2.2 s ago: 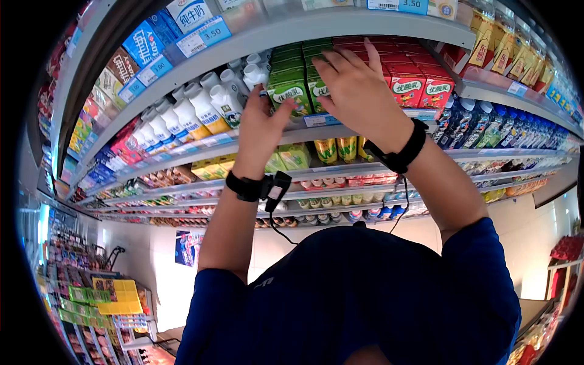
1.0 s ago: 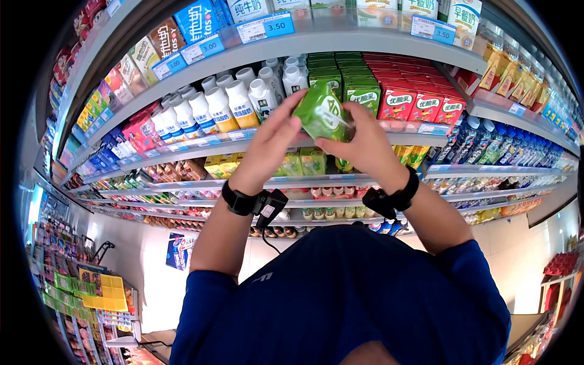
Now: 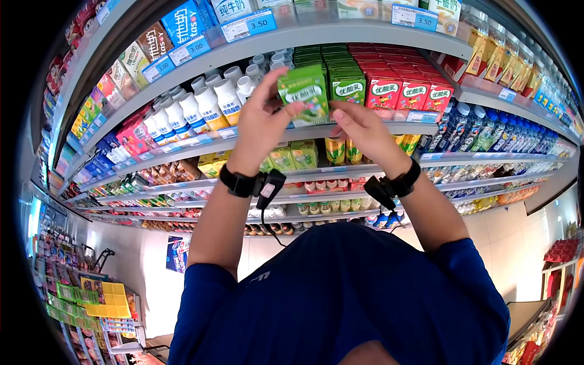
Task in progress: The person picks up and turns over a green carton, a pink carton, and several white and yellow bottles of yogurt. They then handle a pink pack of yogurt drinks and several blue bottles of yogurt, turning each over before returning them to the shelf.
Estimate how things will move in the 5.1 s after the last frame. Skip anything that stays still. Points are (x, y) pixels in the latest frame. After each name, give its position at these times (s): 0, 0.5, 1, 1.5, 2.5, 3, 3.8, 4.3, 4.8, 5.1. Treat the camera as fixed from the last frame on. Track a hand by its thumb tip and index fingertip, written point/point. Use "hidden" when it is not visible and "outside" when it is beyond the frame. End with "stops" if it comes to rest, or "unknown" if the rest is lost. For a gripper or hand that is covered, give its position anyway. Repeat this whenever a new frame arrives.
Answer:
green yogurt drink carton: (348, 91) (348, 91) (346, 92) (346, 103) (323, 103) (354, 76) (346, 91) stops
left hand: (304, 103)/(289, 67) (307, 96)/(304, 72) (299, 103)/(286, 79) (348, 129)/(337, 92) (318, 107)/(320, 90) (353, 88)/(336, 46) (346, 96)/(335, 66) (308, 132)/(305, 125) (280, 187)/(284, 196) (265, 208)/(270, 216)
right hand: (335, 110)/(327, 104) (361, 89)/(359, 72) (352, 103)/(346, 84) (349, 113)/(345, 70) (344, 96)/(330, 73) (364, 78)/(359, 52) (357, 86)/(351, 70) (408, 140)/(411, 132) (420, 162)/(424, 170) (413, 172)/(418, 182)

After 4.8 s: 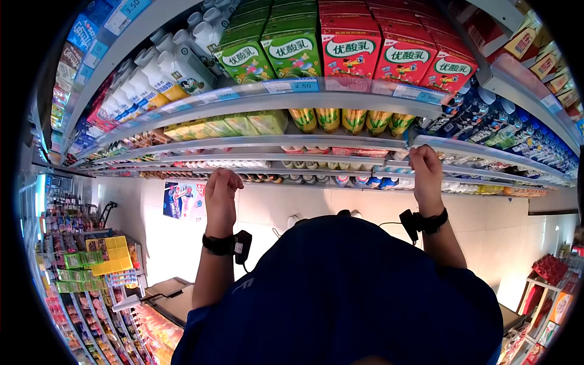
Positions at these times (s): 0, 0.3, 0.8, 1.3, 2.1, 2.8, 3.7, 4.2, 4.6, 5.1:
pink yogurt drink carton: (350, 54) (350, 54) (350, 54) (350, 54) (355, 53) (380, 19) (402, 109) (365, 44) (355, 54) (349, 51)
left hand: (224, 167)/(229, 177) (210, 190)/(215, 198) (190, 217)/(197, 225) (224, 210)/(231, 221) (363, 61)/(359, 19) (361, 37)/outside (398, 144)/(402, 43) (359, 42)/outside (356, 55)/(363, 19) (409, 73)/(418, 34)
right hand: (411, 148)/(415, 160) (396, 164)/(399, 179) (364, 240)/(365, 254) (432, 237)/(429, 252) (461, 139)/(463, 152) (420, 114)/(449, 57) (379, 142)/(420, 87) (421, 132)/(440, 90) (441, 146)/(458, 114) (449, 150)/(468, 119)

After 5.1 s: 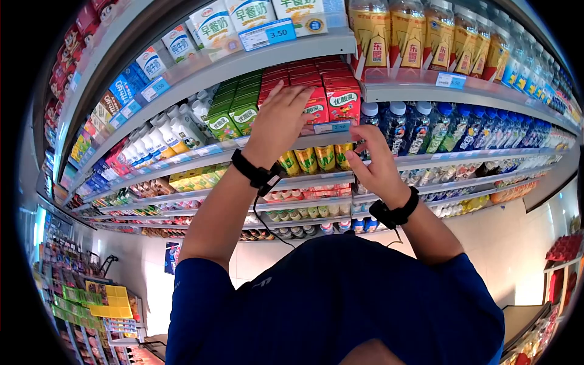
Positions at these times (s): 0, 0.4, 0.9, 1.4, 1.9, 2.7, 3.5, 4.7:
pink yogurt drink carton: (312, 109) (329, 122) (339, 138) (336, 137) (319, 115) (310, 102) hidden (309, 108)
pink yogurt drink carton: (344, 103) (344, 103) (344, 103) (344, 103) (344, 103) (344, 103) (346, 107) (354, 146)
left hand: (311, 113)/(311, 87) (317, 122)/(320, 82) (314, 152)/(338, 116) (316, 148)/(317, 105) (310, 117)/(306, 84) (306, 96)/(300, 74) (342, 110)/(338, 80) (352, 152)/(353, 108)
right hand: (348, 152)/(353, 126) (342, 164)/(349, 109) (339, 163)/(361, 122) (360, 146)/(334, 132) (373, 138)/(342, 128) (391, 159)/(361, 155) (377, 168)/(360, 165) (347, 164)/(377, 132)

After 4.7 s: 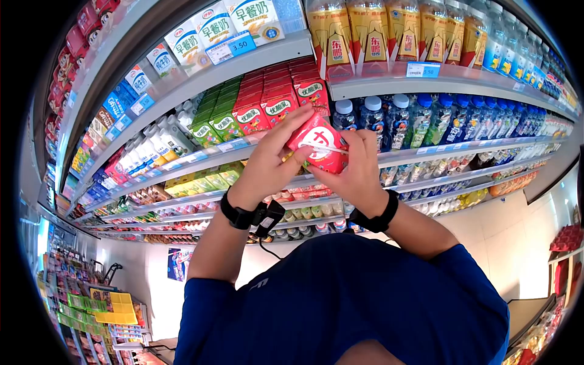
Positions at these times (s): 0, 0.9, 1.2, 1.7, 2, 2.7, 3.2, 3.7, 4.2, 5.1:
pink yogurt drink carton: (318, 144) (314, 98) (312, 104) stops
white bottle with green leaf print: (177, 141) (177, 141) (177, 141) (177, 141) (177, 141) (177, 141) (177, 141) (177, 141) (178, 137) (168, 169)
left hand: (314, 151)/(312, 108) (310, 105)/(313, 76) (308, 105)/(309, 79) (284, 142)/(277, 125) (205, 216)/(210, 205) (148, 253)/(150, 243) (150, 229)/(154, 221) (149, 188)/(155, 180) (152, 171)/(156, 162) (156, 186)/(167, 165)
right hand: (315, 163)/(339, 129) (366, 145)/(354, 140) (379, 152)/(365, 149) (367, 156)/(362, 147) (337, 160)/(335, 148) (232, 200)/(239, 185) (225, 194)/(230, 180) (187, 177)/(193, 162) (171, 150)/(179, 126) (158, 182)/(162, 161)

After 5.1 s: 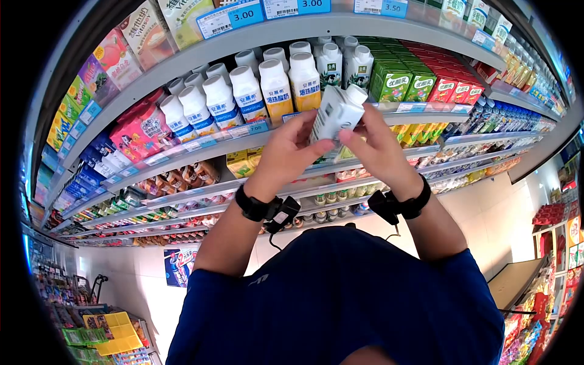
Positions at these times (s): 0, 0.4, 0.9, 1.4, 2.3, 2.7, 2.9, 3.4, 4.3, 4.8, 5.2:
white bottle with green leaf print: (337, 119) (336, 132) (330, 152) (332, 136) (359, 81) (361, 78) stops
white and yellow yogurt bottle: (306, 83) (306, 83) (306, 83) (306, 83) (306, 83) (306, 83) (306, 83) (305, 81) (302, 113) (305, 126) (301, 140)
left hand: (330, 142)/(326, 113) (324, 146)/(317, 118) (327, 167)/(331, 128) (340, 160)/(319, 126) (356, 95)/(345, 79) (365, 97)/(348, 85) (347, 105)/(335, 84) (279, 123)/(276, 113) (307, 138)/(303, 113) (308, 147)/(303, 124) (299, 149)/(302, 132)
right hand: (338, 135)/(342, 102) (337, 131)/(334, 101) (343, 149)/(326, 102) (332, 136)/(340, 101) (364, 83)/(365, 58) (365, 78)/(368, 51) (367, 77)/(377, 47) (297, 88)/(318, 59) (311, 119)/(310, 97) (307, 146)/(321, 115) (310, 160)/(313, 127)

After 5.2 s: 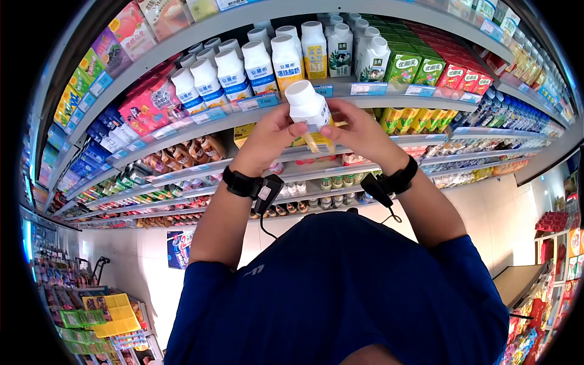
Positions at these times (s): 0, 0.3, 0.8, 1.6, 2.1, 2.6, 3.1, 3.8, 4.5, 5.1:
white and yellow yogurt bottle: (310, 112) (319, 112) (318, 111) (326, 92) (322, 57) stops
white and yellow yogurt bottle: (287, 64) (287, 64) (287, 64) (287, 64) (287, 64) (287, 64) (287, 64) (287, 64) (296, 57) (283, 144)
left hand: (308, 120)/(311, 106) (323, 121)/(321, 105) (325, 126)/(315, 105) (335, 119)/(313, 75) (324, 74)/(314, 27) (316, 79)/(297, 35) (202, 167)/(202, 165) (175, 187)/(187, 188) (190, 179)/(190, 173) (271, 162)/(274, 135)
right hand: (318, 130)/(322, 101) (320, 131)/(331, 102) (314, 137)/(325, 101) (325, 113)/(336, 67) (322, 69)/(324, 27) (319, 70)/(341, 30) (383, 144)/(389, 129) (278, 67)/(278, 29) (275, 69)/(285, 37) (269, 146)/(279, 118)

